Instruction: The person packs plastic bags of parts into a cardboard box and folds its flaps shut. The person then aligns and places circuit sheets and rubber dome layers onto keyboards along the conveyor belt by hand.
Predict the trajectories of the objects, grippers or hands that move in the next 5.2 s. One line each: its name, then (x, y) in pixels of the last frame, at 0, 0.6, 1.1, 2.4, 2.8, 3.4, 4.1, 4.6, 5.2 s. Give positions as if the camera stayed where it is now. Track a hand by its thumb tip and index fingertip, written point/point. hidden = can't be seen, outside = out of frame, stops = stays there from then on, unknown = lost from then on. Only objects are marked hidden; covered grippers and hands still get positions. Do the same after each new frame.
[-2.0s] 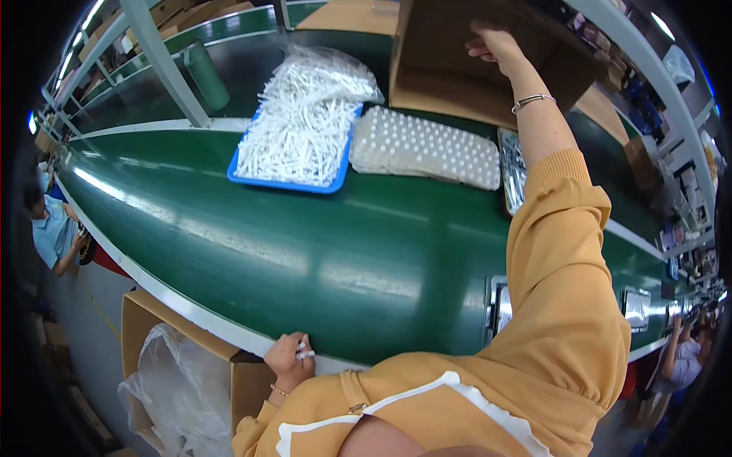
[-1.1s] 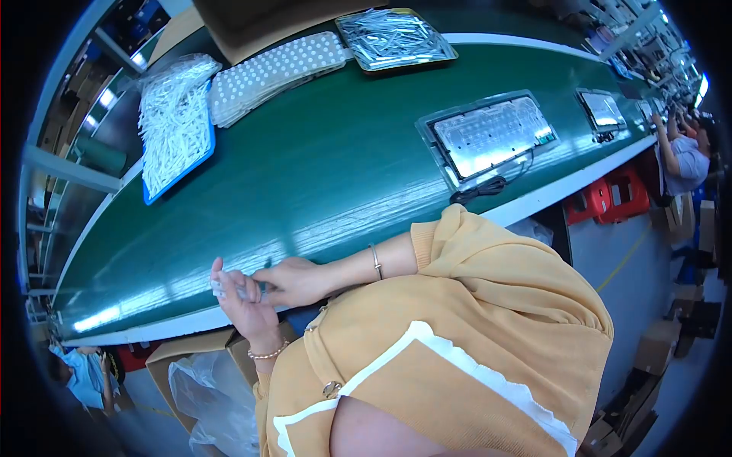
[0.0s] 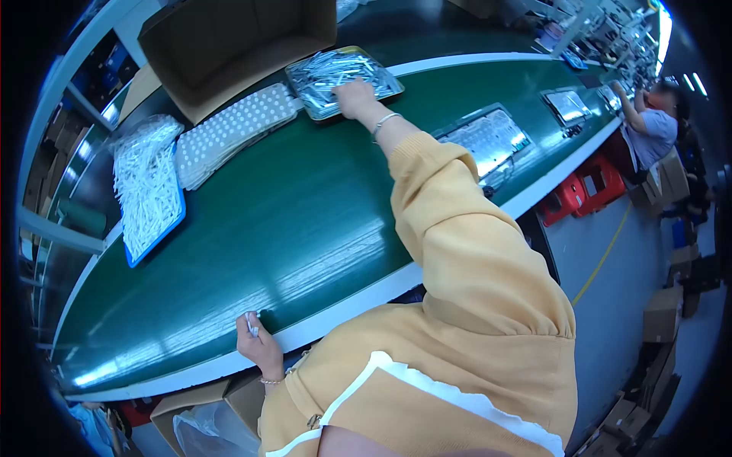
stack of rubber dome sheets: hidden hidden outside (232, 428) (234, 434) outside (120, 381) (153, 124) (204, 125)
small bunch of white strips: (253, 326) (250, 323) (223, 383) hidden hidden outside outside (242, 442) (252, 435)
left hand: (250, 314)/(254, 317) (249, 322)/(243, 310) (217, 379)/(214, 377) (246, 436)/(230, 424) (240, 436)/(238, 431) outside outside/(239, 456) (238, 441)/(233, 434) (251, 439)/(243, 429)
right hand: (343, 101)/(338, 96) (273, 127)/(269, 119) (234, 363)/(211, 359) (239, 377)/(222, 384) (239, 377)/(222, 384) outside (102, 308)/(97, 302) (188, 79)/(183, 75) (220, 101)/(240, 100)

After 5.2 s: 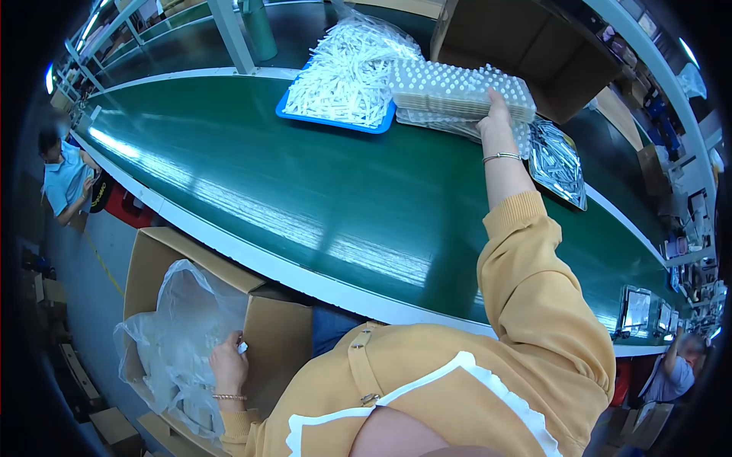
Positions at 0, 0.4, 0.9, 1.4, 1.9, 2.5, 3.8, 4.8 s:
stack of rubber dome sheets: (460, 90) (459, 91) (458, 99) (464, 97) (463, 106) stops
stack of rubber dome sheets: hidden hidden hidden hidden (207, 342) (231, 321) (201, 311) (466, 33)
clear plastic bag: (200, 311) (200, 308) (200, 307) (204, 303) (213, 313) (225, 307) (215, 311) (215, 311)
small bunch of white strips: (242, 346) (245, 346) (246, 345) (204, 347) (221, 368) hidden hidden hidden
left hand: (238, 348)/(240, 334) (241, 345)/(241, 332) (241, 343)/(241, 331) (202, 346)/(195, 330) (220, 374)/(221, 361) (217, 344)/(220, 325) (133, 315)/(133, 311) (233, 324)/(234, 318)
right hand: (488, 89)/(493, 102) (495, 100)/(494, 117) (449, 123)/(445, 81) (390, 115)/(379, 80) (244, 336)/(231, 339) (261, 339)/(260, 339) (191, 293)/(189, 286) (523, 38)/(530, 41)

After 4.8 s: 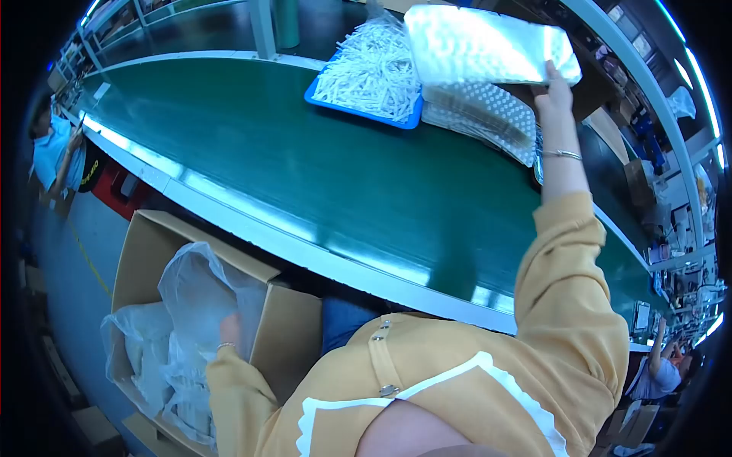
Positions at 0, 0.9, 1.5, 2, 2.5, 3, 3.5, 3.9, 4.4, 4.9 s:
stack of rubber dome sheets: (489, 48) (483, 90) (486, 103) stops
thin stack of rubber dome sheets: hidden (216, 257) (378, 131) (488, 80) (480, 89) (493, 87) stops
clear plastic bag: (208, 291) (208, 291) (208, 291) (208, 291) (208, 291) (227, 269) (428, 121) (598, 339) (588, 437) (521, 371)
small bunch of white strips: hidden hidden (217, 210) (182, 288) (226, 317) (270, 340) (341, 330) (373, 296) (445, 302) (465, 310)
left hand: (235, 319)/(235, 312) (150, 265)/(152, 252) (234, 186)/(233, 144) (190, 267)/(188, 252) (186, 370)/(155, 366) (265, 344)/(265, 333) (341, 327)/(339, 319) (385, 293)/(384, 295) (455, 300)/(451, 301) (474, 306)/(470, 306)
right hand: (546, 61)/(549, 63) (541, 113)/(563, 116) (432, 103)/(420, 102) (514, 92)/(508, 98) (468, 122)/(475, 130) (280, 322)/(235, 295) (530, 151)/(517, 146) (606, 394)/(605, 394) (574, 427)/(577, 427) (536, 377)/(547, 373)

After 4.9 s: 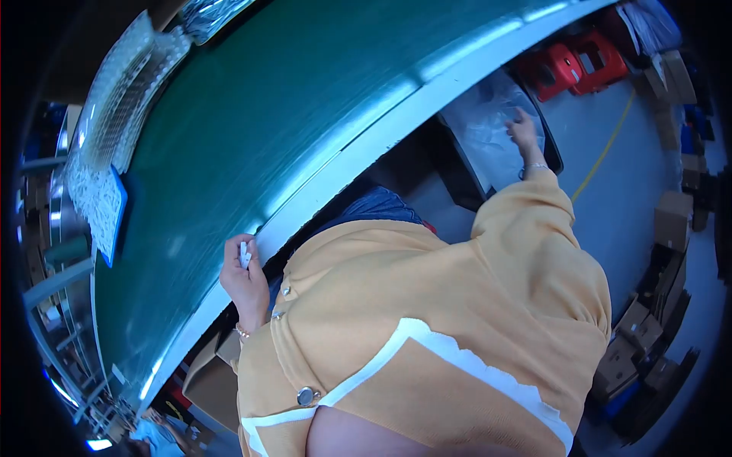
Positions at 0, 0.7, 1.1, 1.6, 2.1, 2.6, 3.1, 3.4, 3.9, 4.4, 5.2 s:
plastic bag of dome sheets: (277, 413) (277, 413) (280, 411) (280, 401) (254, 386) (252, 398) (257, 383) (277, 398) (273, 378) (271, 376) (274, 372)
plastic bag of dome sheets: (277, 437) (277, 437) (277, 437) (277, 437) (277, 437) (266, 430) (221, 402) (240, 412) (245, 409) (246, 410) (252, 411)
plastic bag of dome sheets: (324, 439) (324, 439) (324, 439) (324, 439) (324, 439) (324, 439) (324, 439) (324, 439) (324, 439) (322, 443) outside
small bunch of white strips: (245, 255) (285, 410) hidden hidden hidden (244, 413) (215, 369) hidden hidden hidden hidden
left hand: (248, 241)/(250, 241) (281, 406)/(278, 409) (292, 412)/(298, 421) (238, 371)/(239, 368) (256, 419)/(243, 421) (245, 413)/(246, 412) (223, 375)/(218, 371) (238, 378)/(231, 372) (299, 425)/(303, 446) (277, 419)/(280, 416) (301, 444)/(304, 442)
right hand: (507, 123)/(517, 107) (168, 181)/(153, 183) (183, 279)/(174, 287) (226, 381)/(234, 407) (227, 358)/(227, 364) (240, 371)/(237, 373) (243, 369)/(240, 369) (236, 371)/(228, 386) (235, 369)/(233, 367) (233, 371)/(232, 371) (237, 374)/(239, 374)

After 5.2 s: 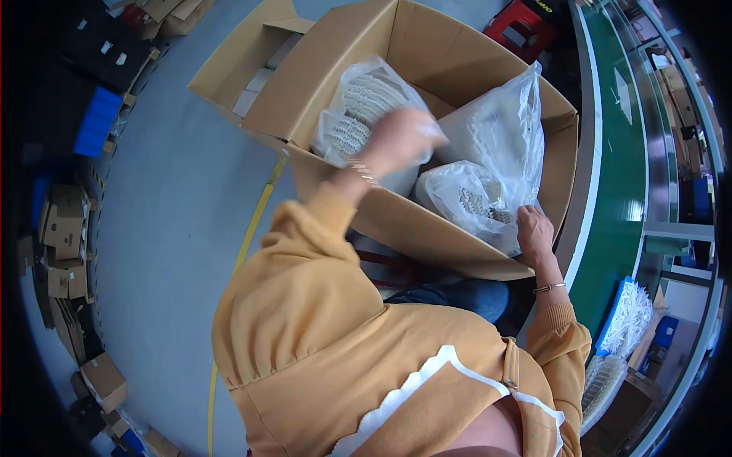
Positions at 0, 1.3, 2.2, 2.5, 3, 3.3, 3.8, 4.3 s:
plastic bag of dome sheets: (469, 203) (479, 201) (485, 207) (480, 205) stops
plastic bag of dome sheets: (500, 135) (501, 131) (513, 128) (511, 126) (515, 129) (514, 129) (507, 130) (505, 128)
left hand: (440, 142)/(429, 136) (385, 137)/(388, 134) (382, 146)/(385, 134) (378, 141)/(380, 131) (379, 140)/(381, 130) (383, 134)/(379, 128) (380, 132)/(379, 130) (384, 138)/(381, 131)
right hand: (524, 219)/(522, 219) (530, 223)/(530, 222) (516, 219)/(518, 220) (511, 218)/(513, 217) (514, 219)/(514, 217) (515, 225)/(517, 220) (515, 230)/(518, 220) (520, 248)/(520, 230)

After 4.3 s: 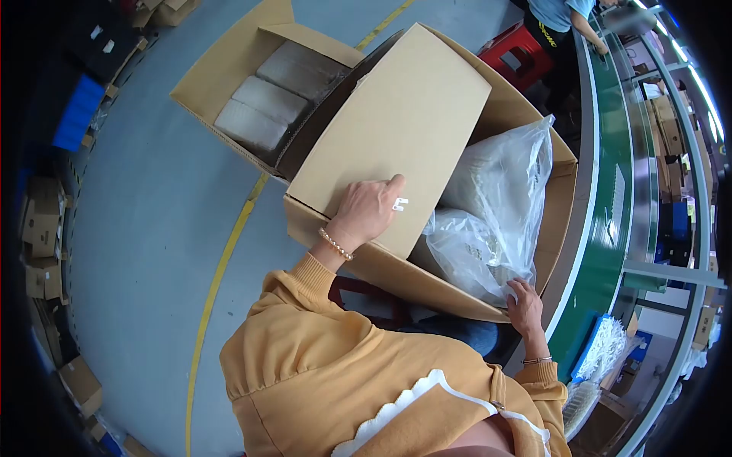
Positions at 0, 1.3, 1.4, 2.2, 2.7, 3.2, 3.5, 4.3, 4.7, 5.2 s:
large open cardboard box: (429, 181) (500, 227) stops
plastic bag of dome sheets: (471, 254) (522, 286) stops
plastic bag of dome sheets: (506, 174) (508, 152) stops
small bunch of white strips: (400, 203) (597, 280) (596, 278) (593, 288) (564, 384) (541, 400) (541, 389) (531, 401) (532, 404) (530, 408)
loose white strip: hidden (613, 271) (613, 271) (585, 354) (559, 401) (531, 420) (516, 433) hidden hidden hidden
left hand: (394, 197)/(392, 190) (600, 274)/(606, 276) (600, 272)/(605, 274) (596, 283)/(594, 281) (558, 392)/(557, 391) (535, 408)/(534, 407) (538, 393)/(540, 393) (533, 401)/(538, 403) stops
right hand: (512, 300)/(512, 283) (509, 416)/(523, 409) (507, 418)/(521, 411) (497, 431)/(508, 427) (505, 430)/(513, 428) (509, 419)/(503, 421) (508, 430)/(506, 427) (512, 434)/(513, 433) (530, 418)/(533, 415) (524, 415)/(530, 408)

